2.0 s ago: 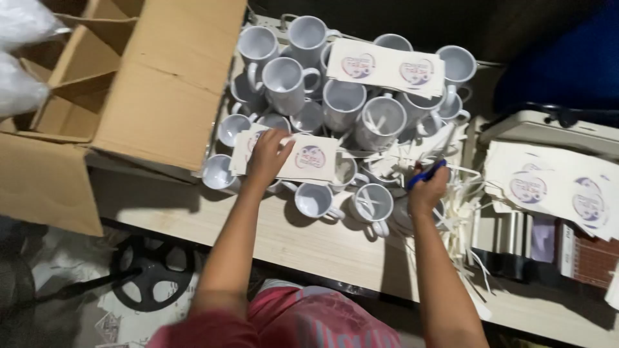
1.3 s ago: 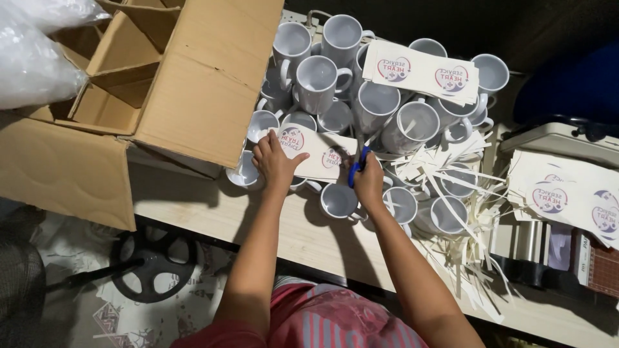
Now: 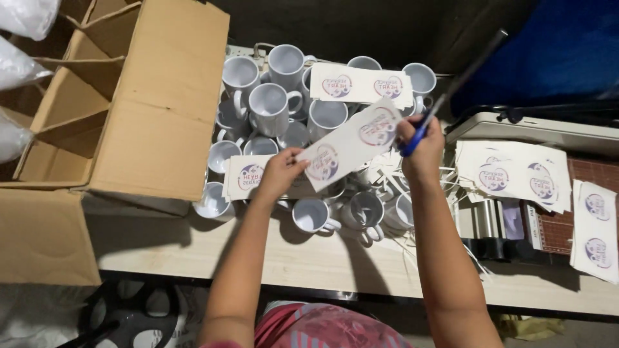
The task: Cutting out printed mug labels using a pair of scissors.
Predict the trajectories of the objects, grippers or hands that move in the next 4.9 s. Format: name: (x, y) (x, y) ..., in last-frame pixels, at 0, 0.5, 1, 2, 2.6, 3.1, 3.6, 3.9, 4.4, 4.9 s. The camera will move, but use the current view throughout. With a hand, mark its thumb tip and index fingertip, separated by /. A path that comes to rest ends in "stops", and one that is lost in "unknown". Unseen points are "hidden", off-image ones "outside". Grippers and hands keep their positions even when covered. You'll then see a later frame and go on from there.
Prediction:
blue-handled scissors: (433, 110) (444, 100) (427, 73) (445, 78) (442, 114) (396, 174) (395, 174) (392, 173) (383, 183) (383, 178)
printed mug label sheet: (350, 144) (369, 100) (371, 82) (376, 79) (351, 116) (344, 132) (345, 138) (344, 138) stops
left hand: (307, 163)/(306, 153) (323, 82)/(320, 78) (331, 65)/(330, 61) (333, 63)/(332, 61) (351, 124)/(349, 116) (344, 136)/(344, 134) (345, 141)/(348, 142) (343, 143)/(346, 139) (341, 138)/(343, 133) (342, 136)/(344, 132)
right hand: (399, 123)/(410, 119) (414, 113)/(424, 114) (422, 95)/(425, 86) (417, 92)/(426, 88) (407, 129)/(417, 127) (394, 211)/(375, 189) (385, 203)/(378, 198) (378, 196)/(378, 201) (382, 219)/(365, 202) (373, 206)/(369, 208)

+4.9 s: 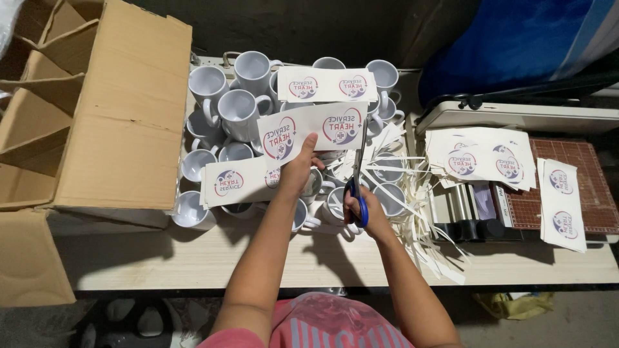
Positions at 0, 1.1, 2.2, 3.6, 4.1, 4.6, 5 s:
blue-handled scissors: (357, 172) (381, 163) (419, 139) (362, 177) (359, 178) (360, 174) (357, 182)
printed mug label sheet: (311, 132) (325, 162) (344, 163) (336, 100) (336, 101) (341, 113) (342, 125)
left hand: (314, 134)/(316, 131) (321, 173)/(319, 167) (295, 134)/(326, 148) (331, 127)/(325, 130) (330, 127)/(324, 131) (336, 140)/(328, 146) (337, 150)/(334, 153)
right hand: (350, 199)/(348, 202) (374, 182)/(359, 185) (386, 154)/(394, 152) (371, 210)/(352, 204) (358, 205)/(355, 210) (355, 201)/(352, 204) (350, 197)/(351, 202)

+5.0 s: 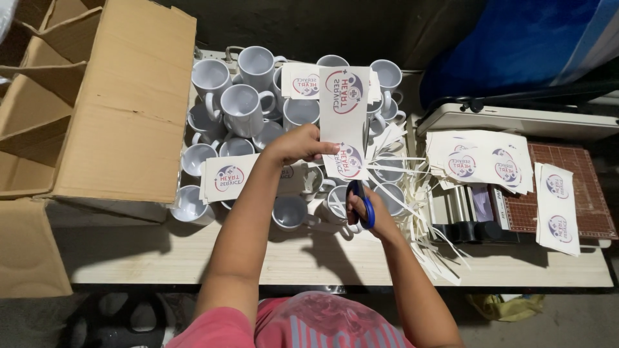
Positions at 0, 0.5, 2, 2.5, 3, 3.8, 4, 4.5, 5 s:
blue-handled scissors: (357, 182) (355, 188) (364, 206) (370, 202) (371, 202) (369, 200) (368, 200) (400, 163) (393, 169)
printed mug label sheet: (343, 124) (344, 127) (351, 144) (348, 159) (350, 162) (350, 166) (351, 166) (321, 86) (329, 82)
left hand: (338, 149)/(335, 152) (339, 136)/(336, 147) (346, 153)/(344, 165) (345, 166)/(344, 175) (346, 169)/(341, 177) (346, 174)/(342, 180) (347, 173)/(338, 181) (327, 98)/(333, 103) (336, 86)/(344, 89)
right hand: (350, 197)/(350, 202) (347, 197)/(347, 203) (349, 193)/(350, 199) (349, 193)/(348, 181) (350, 194)/(349, 182) (354, 187)/(349, 179) (354, 189)/(350, 181) (380, 173)/(385, 182) (378, 176)/(389, 185)

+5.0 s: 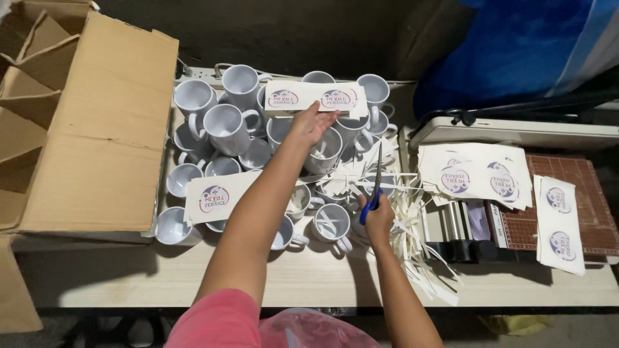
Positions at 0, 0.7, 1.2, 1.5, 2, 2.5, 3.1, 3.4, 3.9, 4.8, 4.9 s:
blue-handled scissors: (376, 189) (372, 190) (351, 187) (270, 194) (263, 193) (276, 185) (365, 152) (396, 152) (390, 148) (327, 198) (327, 198)
printed mug label sheet: (309, 99) (271, 146) stops
printed mug label sheet: (237, 196) (237, 196) (237, 196) (225, 202) (225, 200) (233, 195) (281, 149) (311, 151) (300, 142) (268, 146) (270, 146)
left hand: (316, 102)/(326, 105) (319, 130)/(317, 126) (218, 206)/(187, 198) (219, 212)/(172, 209) (218, 212)/(173, 200) (200, 198)/(188, 190) (225, 157)/(227, 145) (239, 173)/(276, 147) (302, 162)/(309, 153) (278, 164)/(290, 162) (279, 164)/(291, 164)
right hand: (361, 196)/(372, 205) (356, 199)/(369, 206) (336, 199)/(349, 202) (273, 210)/(275, 201) (272, 209)/(273, 200) (267, 201)/(277, 192) (336, 168)/(344, 164) (366, 160)/(372, 160) (356, 161)/(364, 160) (329, 231)/(318, 224) (327, 229)/(319, 226)

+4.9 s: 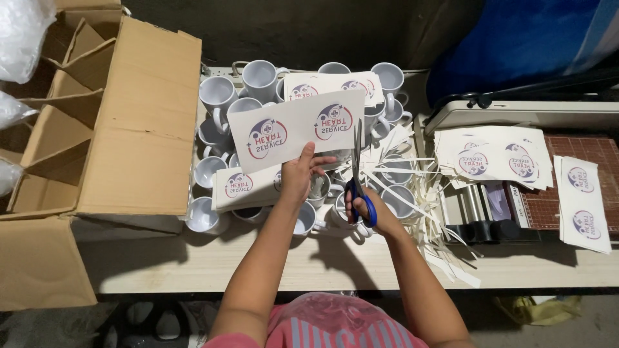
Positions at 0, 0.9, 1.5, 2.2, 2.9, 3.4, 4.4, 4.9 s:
blue-handled scissors: (356, 174) (364, 175) (393, 160) (350, 185) (353, 177) (363, 191) (384, 189) (385, 186)
printed mug label sheet: (300, 130) (323, 139) (340, 154) (326, 95) (338, 107) (352, 124) (364, 140) (368, 152)
left hand: (310, 143)/(320, 144) (327, 154)/(336, 161) (326, 173)/(323, 177) (302, 112)/(301, 123) (313, 118)/(312, 127) (325, 131)/(327, 130) (337, 149)/(341, 151) (343, 157)/(343, 156)
right hand: (358, 201)/(349, 202) (358, 189)/(353, 193) (367, 182)/(372, 177) (354, 214)/(342, 211) (354, 198)/(346, 200) (352, 186)/(352, 199) (366, 180)/(360, 175) (374, 173)/(362, 169)

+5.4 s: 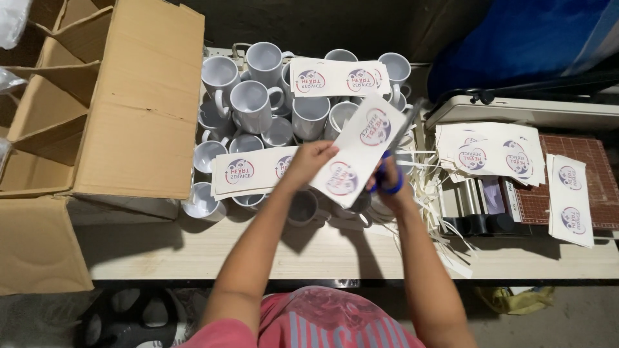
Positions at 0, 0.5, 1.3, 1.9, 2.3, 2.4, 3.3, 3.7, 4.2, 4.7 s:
blue-handled scissors: (393, 149) (430, 128) (369, 166) (366, 166) (371, 166) (371, 168) (396, 146) (367, 177) (358, 171) (355, 168)
printed mug label sheet: (358, 152) (347, 123) (322, 116) (324, 119) (334, 125) (334, 128) (350, 111) (331, 78) (342, 75) (340, 78)
left hand: (333, 148)/(336, 145) (325, 151)/(339, 149) (329, 122)/(333, 125) (328, 123)/(333, 134) (335, 133)/(326, 165) (335, 136)/(324, 169) (337, 121)/(339, 118) (319, 98)/(321, 101) (327, 96)/(328, 104) (327, 99)/(324, 109)
right hand: (391, 158)/(377, 171) (392, 139)/(394, 131) (368, 194)/(354, 184) (360, 187)/(354, 188) (363, 182)/(358, 184) (366, 183)/(358, 184) (361, 164)/(365, 162) (364, 203)/(351, 193) (362, 195)/(348, 195) (351, 192)/(348, 196)

